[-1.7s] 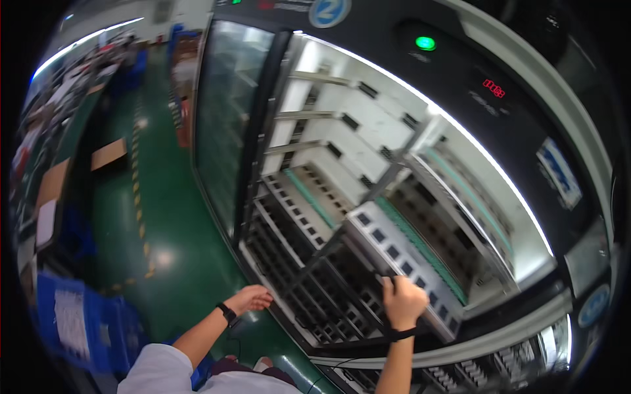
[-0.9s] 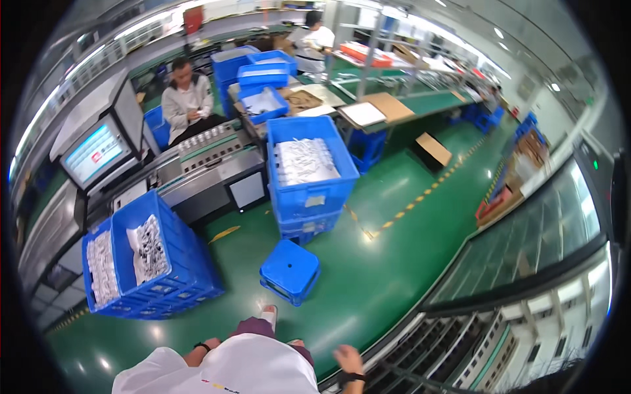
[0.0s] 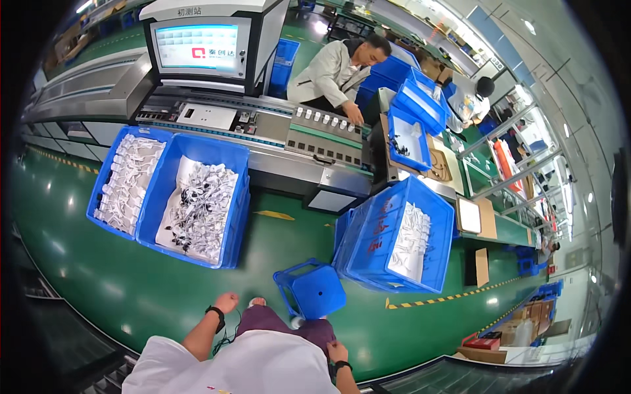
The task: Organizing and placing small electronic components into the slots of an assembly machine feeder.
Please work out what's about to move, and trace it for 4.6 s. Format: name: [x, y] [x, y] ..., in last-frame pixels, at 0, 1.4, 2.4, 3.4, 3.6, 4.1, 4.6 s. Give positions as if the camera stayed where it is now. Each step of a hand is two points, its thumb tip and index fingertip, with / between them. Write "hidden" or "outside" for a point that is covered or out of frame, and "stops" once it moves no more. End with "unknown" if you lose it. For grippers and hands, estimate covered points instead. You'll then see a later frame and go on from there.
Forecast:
blue plastic stool: [315, 290] [315, 290] [315, 290] [315, 290] [315, 290] [315, 290] [283, 275]
left hand: [236, 300]/[236, 301] [249, 245]/[249, 246] [246, 251]/[246, 253] [263, 220]/[263, 221] [262, 209]/[262, 211] [253, 217]/[252, 220] [288, 227]/[284, 228]
right hand: [326, 344]/[329, 344] [306, 293]/[309, 295] [280, 338]/[281, 337] [294, 318]/[292, 323] [308, 292]/[308, 298] [339, 252]/[339, 256] [321, 285]/[319, 288]

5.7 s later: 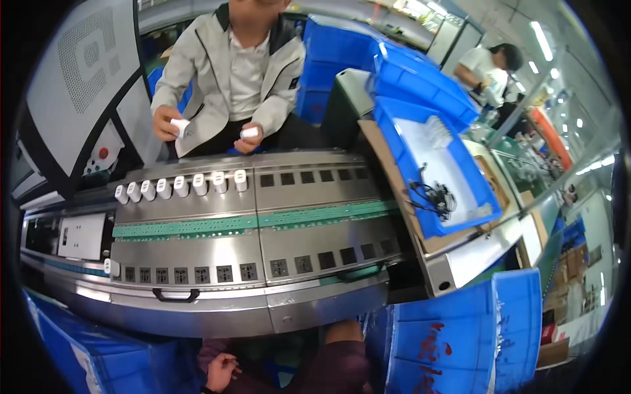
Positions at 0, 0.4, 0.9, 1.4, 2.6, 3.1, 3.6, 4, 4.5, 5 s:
left hand: [234, 364]/[235, 360] [227, 351]/[230, 349] [229, 368]/[232, 366] [221, 359]/[224, 355] [238, 361]/[240, 356] [234, 360]/[237, 355] [226, 319]/[214, 301] [224, 297]/[211, 275] [219, 301]/[207, 278] [220, 302]/[207, 279]
right hand: [345, 372]/[349, 367] [349, 370]/[355, 365] [347, 372]/[346, 364] outside outside [544, 350]/[546, 341] [488, 163]/[495, 139] [451, 140]/[457, 119] [430, 145]/[436, 123] [431, 144]/[436, 133]

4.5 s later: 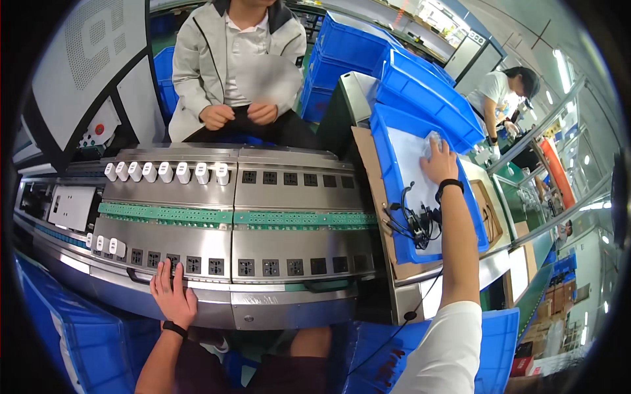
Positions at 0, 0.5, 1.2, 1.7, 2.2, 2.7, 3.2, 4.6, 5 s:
white USB charger: hidden hidden [435, 148] [445, 149] [185, 311] [204, 315] [238, 249] [220, 250] [219, 251]
white USB charger: hidden hidden hidden [437, 143] [194, 332] [196, 327] [191, 275] [189, 260] [189, 260]
white USB charger: hidden hidden hidden [443, 155] [208, 351] [205, 348] [191, 305] [165, 280] [150, 256]
left hand: [187, 291]/[178, 266] [187, 292]/[177, 267] [190, 291]/[181, 267] [192, 288]/[181, 266] [180, 317]/[202, 304] [193, 319]/[205, 312] [198, 281]/[198, 262] [170, 258]/[174, 249] [161, 254]/[163, 249]
right hand: [424, 162]/[434, 141] [425, 161]/[432, 151] [436, 165]/[435, 157] [450, 162]/[450, 147] [194, 321]/[188, 298] [202, 323]/[203, 308] [226, 256]/[239, 234] [218, 259]/[223, 238] [217, 261]/[221, 240]

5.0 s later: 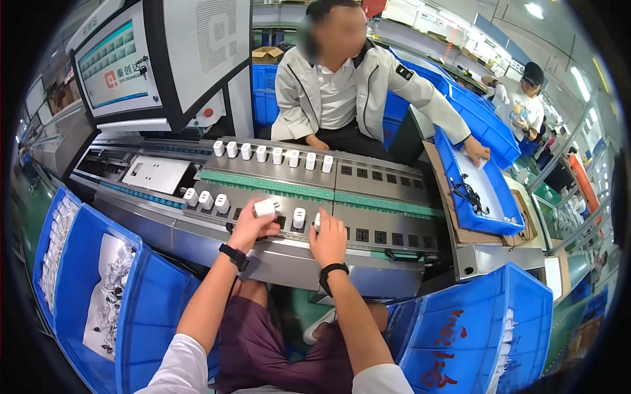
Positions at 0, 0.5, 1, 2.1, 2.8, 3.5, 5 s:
white USB charger: [265, 208] [280, 205] [278, 213] stops
white USB charger: hidden hidden hidden hidden hidden [486, 163] [341, 215]
white USB charger: hidden hidden hidden hidden hidden [493, 168] [392, 236]
left hand: [272, 211]/[271, 209] [283, 210]/[276, 204] [282, 232]/[269, 203] [277, 246]/[274, 227] [278, 246]/[275, 227] [277, 247]/[274, 227] [343, 221]/[342, 205]
right hand: [314, 228]/[323, 210] [315, 229]/[323, 212] [313, 228]/[322, 209] [504, 215]/[515, 211] [496, 227]/[505, 224] [495, 170]/[491, 162] [395, 246]/[390, 227]

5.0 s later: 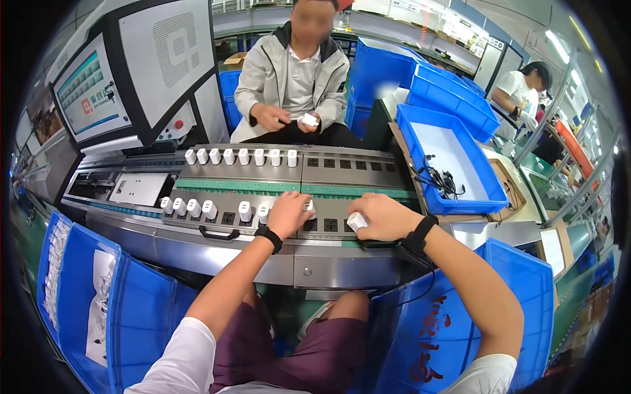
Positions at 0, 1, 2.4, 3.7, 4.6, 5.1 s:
white USB charger: [356, 223] [346, 225] [333, 216] stops
left hand: [311, 213]/[309, 198] [277, 249]/[274, 229] [276, 255]/[274, 234] [275, 250]/[274, 231] [250, 279]/[252, 276] [193, 305]/[193, 302]
right hand: [360, 233]/[354, 214] [352, 231]/[347, 215] [353, 204]/[356, 209] [489, 224]/[490, 218] [493, 262]/[493, 244] [585, 200]/[586, 198]

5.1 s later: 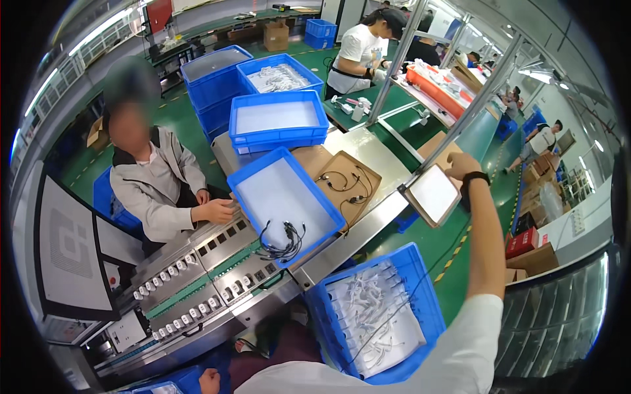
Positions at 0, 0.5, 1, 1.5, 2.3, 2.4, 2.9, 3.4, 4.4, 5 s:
blue plastic stool: hidden hidden hidden hidden hidden hidden hidden hidden [300, 364] [287, 344]
bunch of short black cables: [342, 181] [342, 181] [342, 181] [337, 171] [319, 177] [312, 183] [323, 203] [343, 202] [291, 366] [275, 346]
left hand: [216, 375]/[215, 372] [228, 393]/[225, 392] [238, 389]/[235, 387] [245, 391]/[242, 388] [247, 385]/[244, 384] [246, 387]/[242, 385] [247, 386]/[244, 385] [239, 378]/[237, 375] [315, 366]/[314, 362] [308, 341]/[309, 339]
right hand: [443, 176]/[446, 168] [360, 187]/[366, 182] [359, 180]/[364, 182] [348, 170]/[352, 168] [325, 180]/[325, 179] [321, 186]/[320, 181] [336, 205]/[334, 201] [359, 206]/[363, 204] [291, 371]/[292, 366] [280, 352]/[278, 349]

